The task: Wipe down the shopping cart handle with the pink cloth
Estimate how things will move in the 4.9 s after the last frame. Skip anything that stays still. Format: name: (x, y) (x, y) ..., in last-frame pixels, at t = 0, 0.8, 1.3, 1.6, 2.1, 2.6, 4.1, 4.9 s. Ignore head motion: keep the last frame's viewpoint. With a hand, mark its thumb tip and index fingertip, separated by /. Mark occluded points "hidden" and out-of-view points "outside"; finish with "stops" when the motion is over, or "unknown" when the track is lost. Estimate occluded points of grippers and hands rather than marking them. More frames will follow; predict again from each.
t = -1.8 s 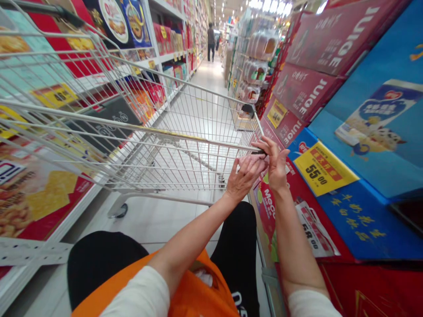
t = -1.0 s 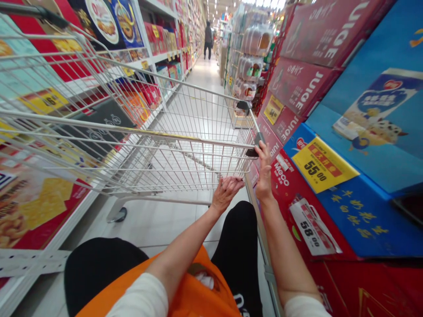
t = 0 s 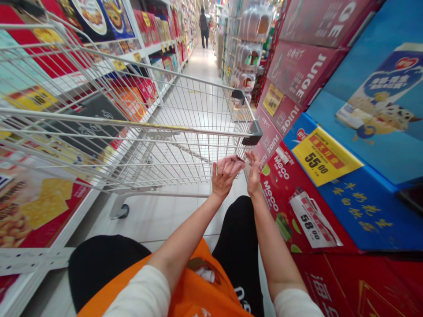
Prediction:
pink cloth: (231, 165) (214, 181) (202, 174) (192, 180) (185, 178) (173, 170) (151, 187) (139, 191)
metal shopping cart: (159, 129) (155, 127) (148, 129) (146, 129) (144, 130) (147, 130) (142, 134) (140, 132)
left hand: (231, 172)/(241, 166) (215, 186)/(223, 180) (205, 179)/(212, 173) (195, 186)/(200, 180) (189, 182)/(195, 176) (177, 175)/(180, 167) (155, 190)/(160, 184) (139, 195)/(147, 187)
right hand: (259, 163)/(251, 151) (260, 164)/(251, 155) (257, 167)/(249, 156) (242, 175)/(242, 160) (199, 177)/(199, 162) (195, 177)/(197, 162) (178, 185)/(176, 170) (152, 186)/(149, 170)

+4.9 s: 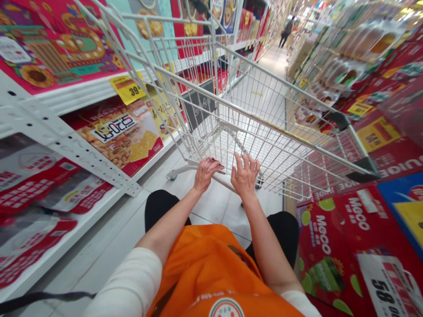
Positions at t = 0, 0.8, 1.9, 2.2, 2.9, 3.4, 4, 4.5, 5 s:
pink cloth: (211, 166) (197, 150) (194, 157) (173, 144) (140, 120) (117, 97) (100, 60) (151, 125) (178, 156)
metal shopping cart: (238, 119) (236, 121) (234, 122) (238, 129) (239, 134) (234, 129) (237, 132) (240, 130) (248, 135)
left hand: (211, 169)/(218, 164) (201, 156)/(204, 148) (199, 164)/(203, 157) (180, 150)/(181, 141) (157, 131)/(152, 117) (137, 115)/(126, 95) (125, 84)/(113, 58) (161, 133)/(161, 119) (186, 158)/(187, 149)
right hand: (234, 168)/(236, 154) (222, 161)/(225, 148) (226, 171)/(230, 159) (212, 170)/(209, 156) (198, 166)/(205, 157) (200, 160)/(199, 146) (193, 129)/(202, 105) (201, 130)/(209, 109) (219, 129)/(225, 116)

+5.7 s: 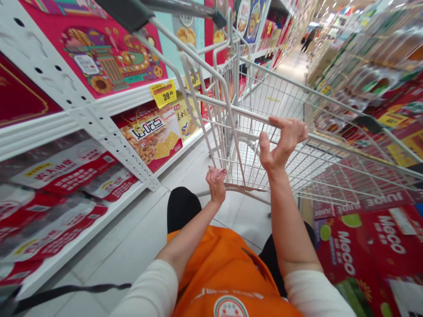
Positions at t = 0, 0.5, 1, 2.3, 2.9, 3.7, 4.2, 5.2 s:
pink cloth: (217, 174) (231, 178) (244, 178) (232, 160) (189, 90) outside outside outside
metal shopping cart: (278, 141) (284, 141) (283, 139) (302, 145) (298, 145) (293, 145) (299, 146) (339, 126)
left hand: (223, 180)/(223, 177) (235, 181)/(238, 179) (249, 184)/(253, 181) (236, 166)/(238, 162) (207, 112)/(206, 94) (138, 7)/outside outside outside
right hand: (263, 137)/(268, 124) (263, 140)/(270, 123) (263, 141)/(269, 124) (289, 150)/(278, 129) (283, 149)/(277, 131) (265, 138)/(266, 128) (287, 134)/(283, 132) (276, 81)/(275, 73)

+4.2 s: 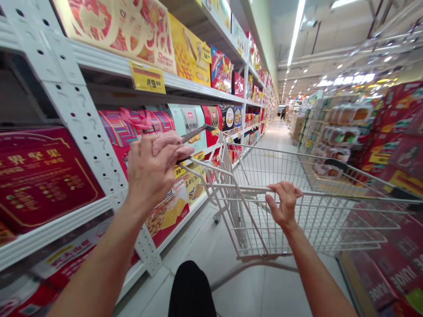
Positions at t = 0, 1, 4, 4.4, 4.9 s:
pink cloth: (170, 145) (207, 133) (328, 149) (298, 160) (314, 134)
metal shopping cart: (281, 203) (290, 189) hidden (302, 182) (296, 185)
left hand: (178, 153)/(183, 148) (207, 125)/(210, 131) (334, 162)/(332, 143) (311, 179)/(311, 165) (323, 138)/(317, 143)
right hand: (268, 195)/(267, 192) (241, 170)/(241, 163) unknown

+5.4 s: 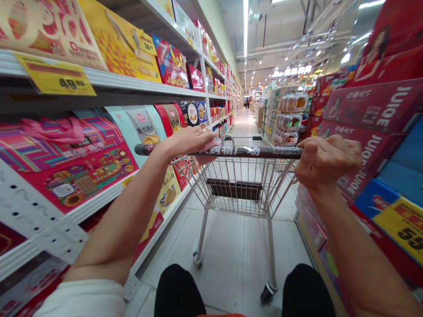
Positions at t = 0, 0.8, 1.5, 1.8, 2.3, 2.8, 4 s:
pink cloth: (206, 150) (209, 150) (247, 146) (206, 152) (207, 141) (192, 147) (190, 183)
metal shopping cart: (238, 178) (237, 177) (233, 177) (235, 177) (237, 175) (241, 175) (225, 177)
left hand: (218, 136)/(211, 149) (209, 157)/(211, 148) (252, 154)/(247, 144) (206, 159)/(206, 154) (215, 141)/(212, 145) (198, 149)/(201, 144) (191, 184)/(196, 169)
right hand: (305, 147)/(298, 152) (316, 146)/(302, 148) (260, 142)/(265, 152) (270, 143)/(274, 151) (283, 139)/(285, 148) (298, 137)/(297, 145) (259, 152)/(258, 167)

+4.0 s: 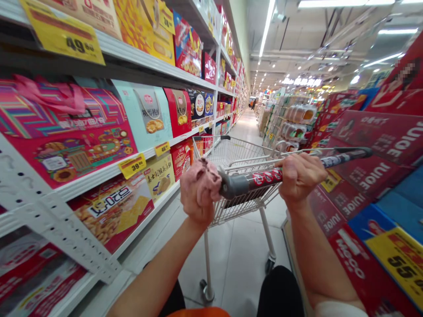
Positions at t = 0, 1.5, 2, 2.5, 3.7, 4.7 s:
pink cloth: (204, 180) (281, 167) (300, 167) (312, 203) (285, 198) (256, 207)
left hand: (206, 181)/(211, 166) (280, 170)/(293, 175) (300, 182)/(309, 173) (299, 210)/(300, 199) (285, 212)/(289, 211) (258, 214)/(260, 214)
right hand: (288, 162)/(279, 176) (367, 184)/(330, 190) (377, 169)/(344, 172) (394, 173)/(352, 160) (357, 194)/(310, 183) (356, 188)/(317, 192)

